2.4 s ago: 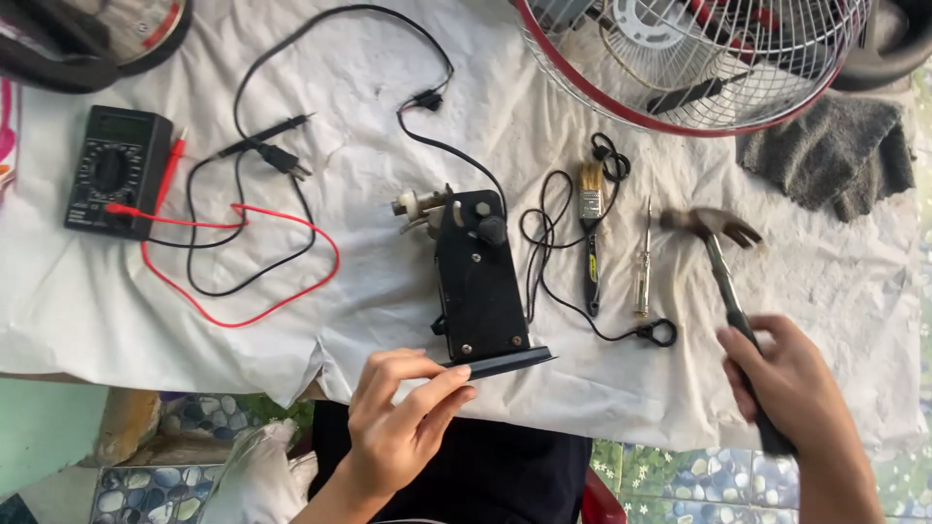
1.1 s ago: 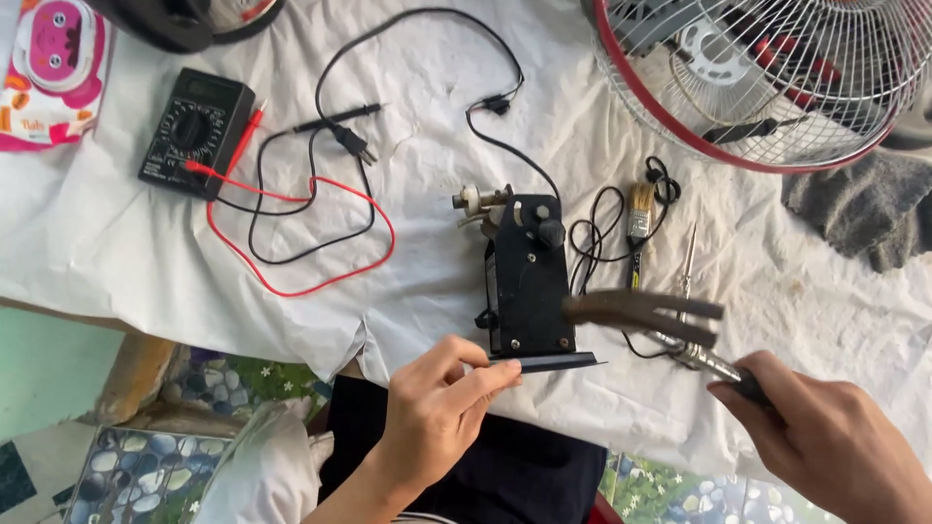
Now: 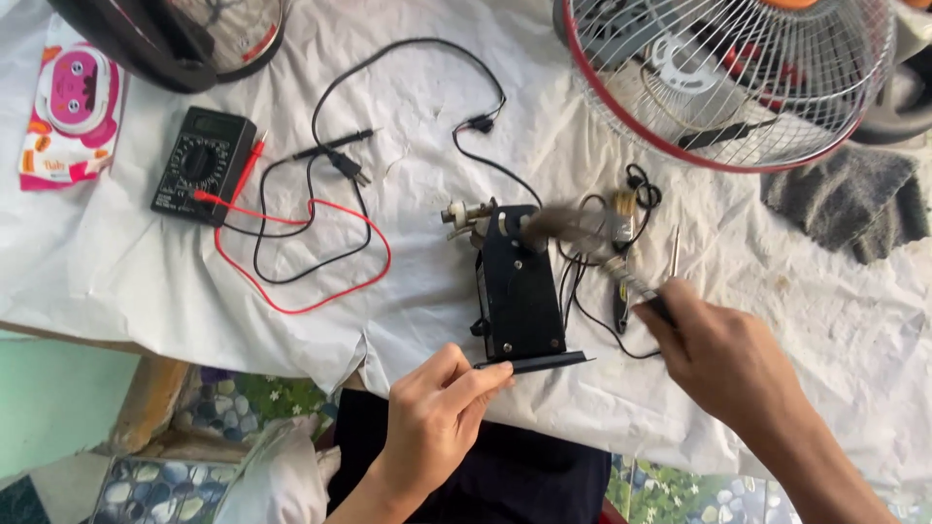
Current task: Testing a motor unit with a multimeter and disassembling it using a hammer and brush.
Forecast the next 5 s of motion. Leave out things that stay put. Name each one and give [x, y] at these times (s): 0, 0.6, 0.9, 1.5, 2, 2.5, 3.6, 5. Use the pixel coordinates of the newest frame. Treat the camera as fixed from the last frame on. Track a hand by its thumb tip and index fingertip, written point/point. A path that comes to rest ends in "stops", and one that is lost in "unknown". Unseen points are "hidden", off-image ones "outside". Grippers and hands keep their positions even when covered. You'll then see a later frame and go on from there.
claw hammer with black grip: [629, 281] [693, 286] [656, 306] [624, 318] [622, 322] [614, 322] [611, 341] [650, 332]
black motor unit with power cord: [518, 291] [515, 290] [511, 295] [505, 296] [503, 297] [499, 295] [528, 331] [444, 277]
left hand: [506, 376]/[508, 366] [523, 260]/[543, 216] [536, 259]/[523, 227] [562, 258]/[503, 229] [513, 268]/[508, 236] [519, 191]/[529, 160] [560, 337]/[532, 306] [459, 289]/[425, 229]
right hand: [641, 319]/[672, 328] [677, 329]/[652, 339] [613, 349]/[609, 343] [556, 371]/[576, 362] [559, 370]/[576, 362] [559, 369]/[572, 358] [612, 383]/[569, 360] [614, 418]/[610, 417]

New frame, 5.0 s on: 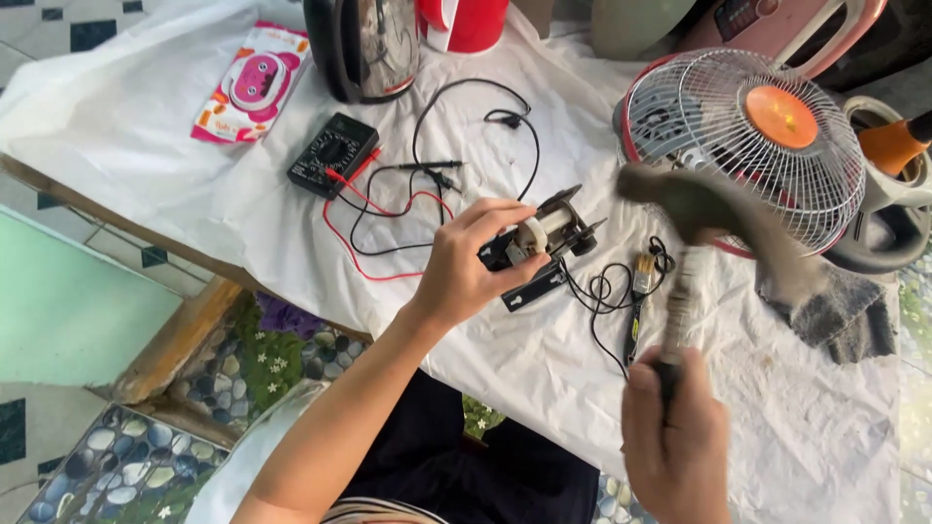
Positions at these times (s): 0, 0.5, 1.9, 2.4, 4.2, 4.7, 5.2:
claw hammer with black grip: [677, 313] [667, 297] [643, 372] [643, 364] [654, 244] stops
black motor unit with power cord: [537, 247] [543, 239] [554, 257] [554, 263] [585, 269] stops
black digital multimeter: [333, 156] [333, 156] [333, 156] [333, 156] [340, 143] [296, 165] [352, 193]
left hand: [545, 259]/[534, 211] [550, 254]/[536, 206] [577, 290]/[567, 211] [580, 295]/[559, 212] [356, 155]/[309, 113] [312, 186]/[277, 131] [359, 200]/[320, 147]
right hand: [641, 373]/[637, 377] [639, 356]/[646, 360] [621, 391]/[590, 398] [616, 394]/[591, 408] unknown

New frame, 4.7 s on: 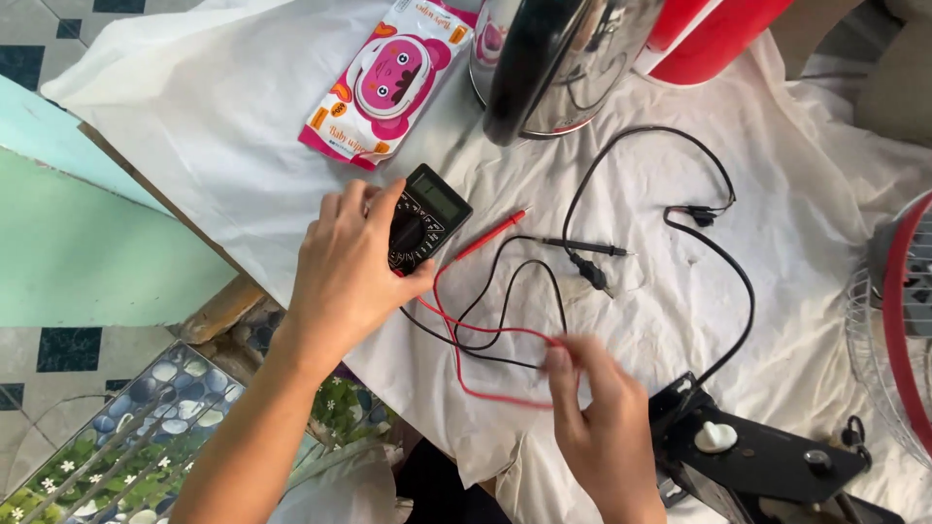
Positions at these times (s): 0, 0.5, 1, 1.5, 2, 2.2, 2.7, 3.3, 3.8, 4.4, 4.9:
black digital multimeter: [414, 223] [482, 301] [433, 273] [423, 262] [431, 264] [434, 265] [441, 267] [521, 299] [511, 323] stops
red test probe with lead: [492, 233] [492, 233] [492, 233] [492, 233] [492, 233] [492, 233] [492, 233] [496, 241] [498, 247] [240, 490] outside
black test probe with lead: [585, 246] [585, 246] [585, 246] [585, 246] [585, 246] [585, 246] [587, 257] [625, 314] [627, 450] outside outside
left hand: [429, 265]/[402, 184] [494, 339]/[464, 270] [429, 301]/[418, 296] [421, 290]/[418, 270] [468, 256]/[479, 256] [475, 259]/[484, 236] [456, 300]/[449, 184] [547, 327]/[535, 208] [486, 273]/[473, 255] outside/[287, 459] outside
right hand: [556, 361]/[547, 357] [549, 320]/[551, 282] [470, 260]/[464, 246] [467, 241]/[461, 228] [547, 327]/[537, 326] [533, 276]/[542, 278] [542, 266]/[558, 268] [605, 360]/[622, 297] [599, 478]/[601, 454] outside/[608, 521] outside

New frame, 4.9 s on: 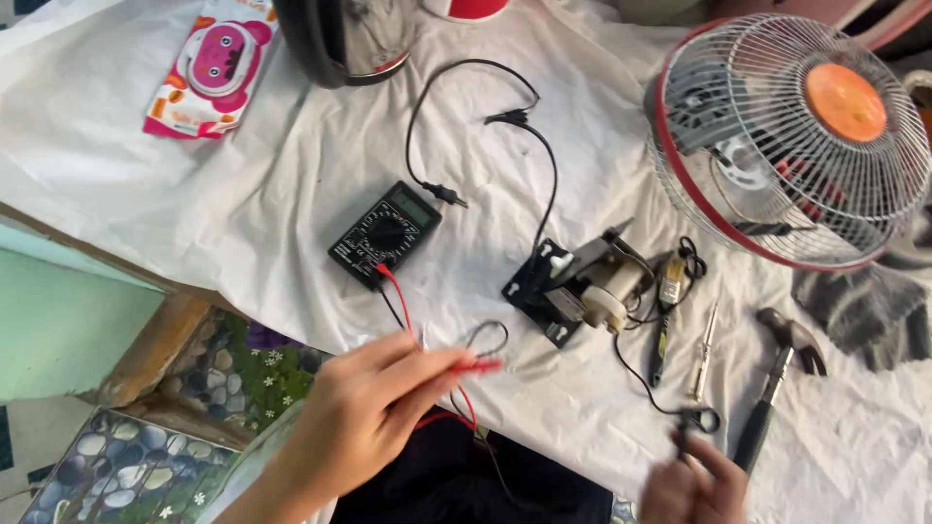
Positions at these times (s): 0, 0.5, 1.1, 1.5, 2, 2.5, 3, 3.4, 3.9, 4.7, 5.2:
red test probe with lead: [466, 365] [522, 309] [531, 318] [529, 317] [529, 318] [531, 321] [549, 335] stops
black test probe with lead: [681, 444] [625, 376] [609, 371] [588, 363] [576, 365] [570, 364] [565, 363] [575, 358] [565, 363] stops
left hand: [449, 380]/[460, 353] [516, 319]/[523, 301] [519, 324]/[527, 304] [518, 324]/[526, 304] [515, 327]/[522, 308] [518, 327]/[525, 309] [537, 341]/[536, 327] [551, 340]/[545, 331] [541, 342]/[535, 331] stops
right hand: [722, 468]/[706, 438] [626, 390]/[630, 378] [616, 395]/[617, 384] [593, 391]/[591, 390] [579, 389]/[567, 399] [572, 387]/[557, 393] [560, 386]/[550, 383] [570, 390]/[560, 385] [562, 394]/[556, 390] [559, 392]/[543, 401] [562, 389]/[547, 399]

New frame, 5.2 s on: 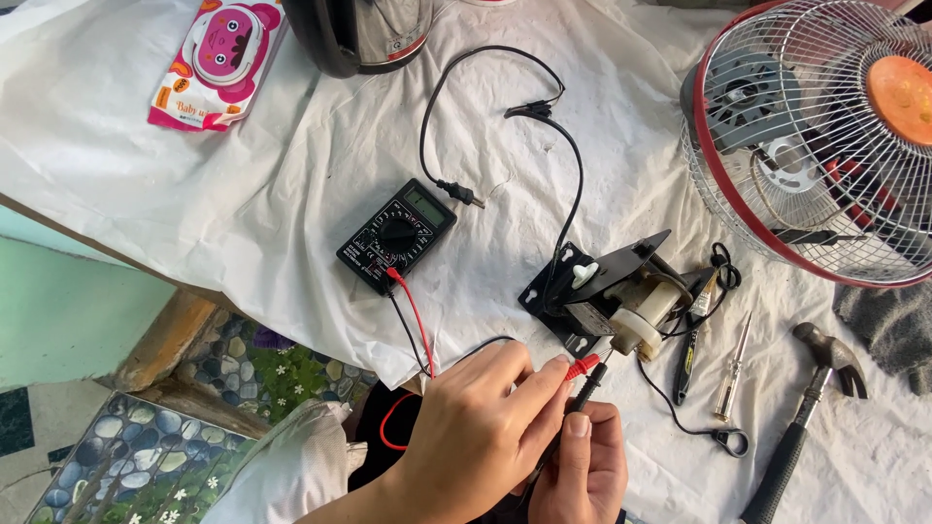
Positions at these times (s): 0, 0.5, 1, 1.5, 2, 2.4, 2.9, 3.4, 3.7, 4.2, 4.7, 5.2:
red test probe with lead: [577, 368] [582, 367] [455, 327] [472, 301] [444, 248] [443, 251] [441, 258] [440, 259] [442, 261] [442, 259] [454, 255] [453, 255]
black test probe with lead: [587, 389] [594, 388] [541, 365] [488, 256] [455, 204] [456, 207] [453, 219] [447, 220] [449, 220] [450, 221] [469, 215] [469, 216]
left hand: [564, 379]/[563, 364] [571, 378]/[569, 365] [456, 336]/[451, 331] [385, 235]/[392, 225] [369, 232]/[400, 234] [368, 228]/[397, 237] [369, 248]/[382, 246] [360, 241]/[397, 243] [360, 239]/[401, 245] [378, 235]/[391, 242] [371, 242]/[360, 233] [368, 245]/[344, 246]
right hand: [583, 418]/[566, 426] [587, 417]/[578, 410] [537, 390]/[519, 384] [483, 270]/[467, 296] [454, 212]/[432, 232] [457, 215]/[438, 245] [451, 223]/[440, 260] [450, 224]/[437, 259] [451, 225]/[438, 259] [453, 225]/[436, 257] [473, 222]/[454, 254] [470, 224]/[453, 255]

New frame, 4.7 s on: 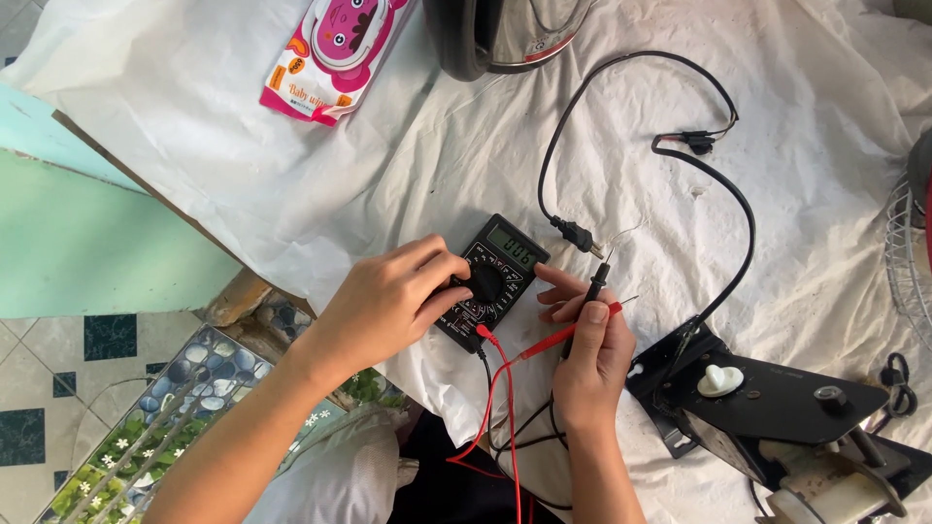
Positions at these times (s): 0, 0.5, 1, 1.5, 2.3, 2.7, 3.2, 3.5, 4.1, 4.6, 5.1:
red test probe with lead: [565, 333] [563, 329] [563, 329] [562, 329] [561, 328] [560, 329] [560, 329] [561, 329] [560, 330] [550, 333] [542, 330]
black test probe with lead: [594, 288] [592, 286] [592, 285] [591, 284] [590, 283] [590, 283] [590, 284] [591, 284] [590, 284] [574, 286] [563, 285]
left hand: [469, 290]/[460, 277] [466, 294]/[441, 293] [469, 300]/[443, 297] [459, 287]/[456, 289] [471, 281]/[483, 277] [470, 281]/[480, 279] [470, 284]/[481, 280] [469, 279]/[480, 276] [462, 275]/[475, 276] [470, 281]/[484, 275] [473, 273]/[486, 281]
right hand: [600, 304]/[563, 327] [593, 301]/[561, 325] [594, 300]/[560, 323] [593, 296]/[554, 319] [588, 295]/[550, 316] [588, 295]/[551, 317] [588, 295]/[551, 317] [589, 295]/[551, 316] [590, 295]/[551, 316] [573, 298]/[541, 318] [562, 299]/[535, 323]

